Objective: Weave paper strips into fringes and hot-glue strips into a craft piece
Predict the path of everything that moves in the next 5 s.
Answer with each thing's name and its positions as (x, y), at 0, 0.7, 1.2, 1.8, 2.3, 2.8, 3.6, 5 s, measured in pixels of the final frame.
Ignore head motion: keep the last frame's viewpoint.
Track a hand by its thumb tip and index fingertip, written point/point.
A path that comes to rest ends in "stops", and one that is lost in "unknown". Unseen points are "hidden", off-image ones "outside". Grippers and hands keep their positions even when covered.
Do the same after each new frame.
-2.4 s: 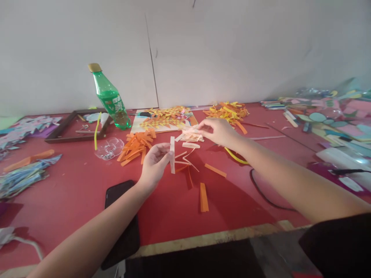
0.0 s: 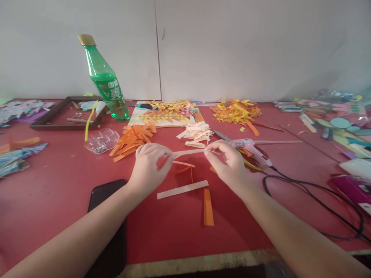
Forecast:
pink hot glue gun: (248, 145) (248, 145) (248, 145) (248, 145) (248, 145) (248, 145) (247, 145) (230, 172)
wide pale peach paper strip: (183, 189) (183, 189) (183, 189) (183, 189) (187, 189) (189, 167) (185, 159) (180, 156)
thin pale peach paper strip: (183, 164) (186, 156) (189, 165) (189, 156) stops
left hand: (172, 155)/(172, 157) (173, 162)/(174, 163) (181, 165)/(179, 168) (170, 155)/(170, 151) (182, 191)/(183, 190) (184, 174)/(182, 175) (186, 162)/(178, 153) (181, 163)/(180, 151)
right hand: (207, 152)/(207, 154) (202, 154)/(201, 149) (197, 162)/(199, 168) (206, 157)/(215, 163) (201, 166)/(191, 160) (196, 166)/(191, 167) (246, 151)/(261, 158) (220, 172)/(213, 166)

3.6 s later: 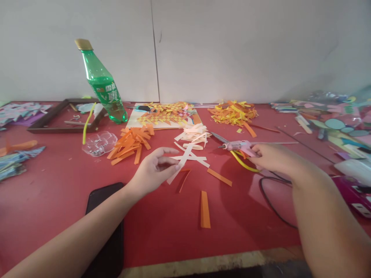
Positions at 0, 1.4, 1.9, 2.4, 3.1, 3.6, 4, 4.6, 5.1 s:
pink hot glue gun: (243, 147) (225, 175) (218, 177) (221, 178) stops
left hand: (183, 165)/(176, 156) (178, 166)/(177, 153) (178, 168)/(181, 155) (179, 168)/(182, 157) (179, 169)/(182, 157) (179, 169)/(182, 157) (178, 169)/(182, 157) (178, 168)/(182, 158) (175, 167)/(183, 159)
right hand: (242, 153)/(258, 160) (217, 174)/(210, 168) (217, 175)/(212, 172) (218, 174)/(223, 180) (218, 176)/(216, 177) (219, 175)/(220, 180) (217, 176)/(218, 178) (220, 177)/(224, 182) (220, 176)/(225, 183)

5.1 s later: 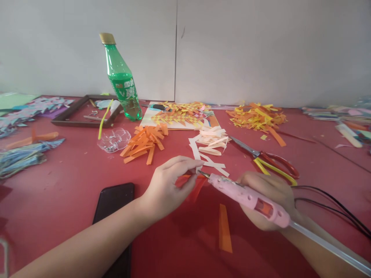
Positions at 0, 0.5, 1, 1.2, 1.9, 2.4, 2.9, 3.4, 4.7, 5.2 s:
pink hot glue gun: (249, 197) (248, 198) (262, 175) (268, 164) (265, 170) (246, 173) (243, 171) (241, 171) (241, 170) (245, 171)
wide pale peach paper strip: (198, 168) (198, 167) (193, 162) (193, 160) (193, 161) (201, 159) (201, 156) (203, 157) (199, 162) (197, 170)
left hand: (193, 174)/(202, 165) (193, 173)/(202, 164) (196, 167)/(193, 150) (195, 167)/(193, 150) (195, 168)/(193, 152) (197, 173)/(191, 146) (198, 175)/(194, 147) (199, 176)/(196, 148) (195, 168)/(191, 154) (196, 160)/(189, 156)

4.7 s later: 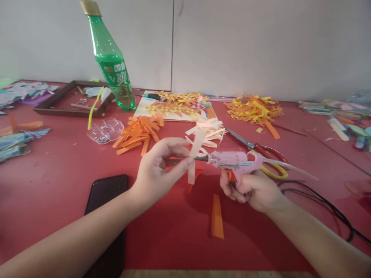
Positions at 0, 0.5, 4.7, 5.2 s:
pink hot glue gun: (235, 161) (239, 163) hidden (250, 178)
wide pale peach paper strip: (194, 154) (192, 161) (195, 151) (195, 150)
left hand: (190, 160)/(186, 145) (191, 152)/(184, 148) (194, 164)/(184, 140) (194, 165)/(184, 139)

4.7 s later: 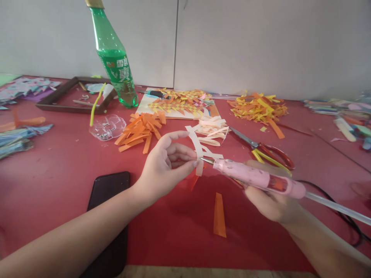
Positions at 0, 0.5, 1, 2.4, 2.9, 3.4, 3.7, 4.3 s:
pink hot glue gun: hidden (254, 177) hidden (260, 158) (261, 170) (255, 180) (256, 180) (254, 183)
wide pale peach paper strip: (198, 149) (198, 148) (195, 144) (192, 155) (194, 151) (198, 151) stops
left hand: (198, 162)/(187, 137) (197, 163)/(188, 136) (195, 158)/(182, 133) (193, 154)/(189, 135) (195, 159)/(197, 148) (195, 167)/(200, 151) (195, 167)/(202, 148) (196, 168)/(206, 150)

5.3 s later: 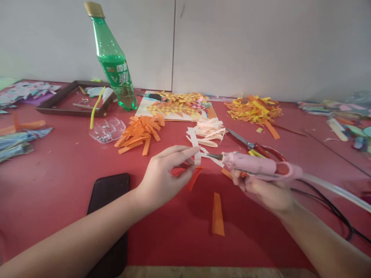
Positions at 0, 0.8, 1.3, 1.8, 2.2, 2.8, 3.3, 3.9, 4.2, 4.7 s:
pink hot glue gun: (260, 167) (256, 155) (257, 147) (268, 142) (261, 147) (266, 146) stops
wide pale peach paper strip: (197, 151) (192, 149) (189, 148) (186, 151) (184, 152) (188, 157) (190, 162) (185, 160) (186, 164) (188, 160)
bent orange paper strip: (198, 174) (198, 174) (198, 174) (198, 174) (198, 174) (198, 174) (201, 175) (208, 192) (204, 171) (195, 178)
left hand: (190, 165)/(204, 151) (187, 162)/(194, 142) (186, 159)/(190, 139) (184, 158)/(187, 140) (184, 155)/(183, 139) (185, 154)/(188, 142) (189, 156)/(191, 146) (188, 154)/(189, 150) (188, 155)/(191, 151) (182, 154)/(189, 145)
right hand: (241, 184)/(241, 181) (256, 184)/(241, 174) (251, 170)/(247, 166) (257, 155)/(269, 162) (259, 151)/(268, 157) (223, 154)/(217, 154) (207, 173)/(201, 175) (216, 183)/(203, 185) (210, 175)/(203, 165) (214, 176)/(194, 171)

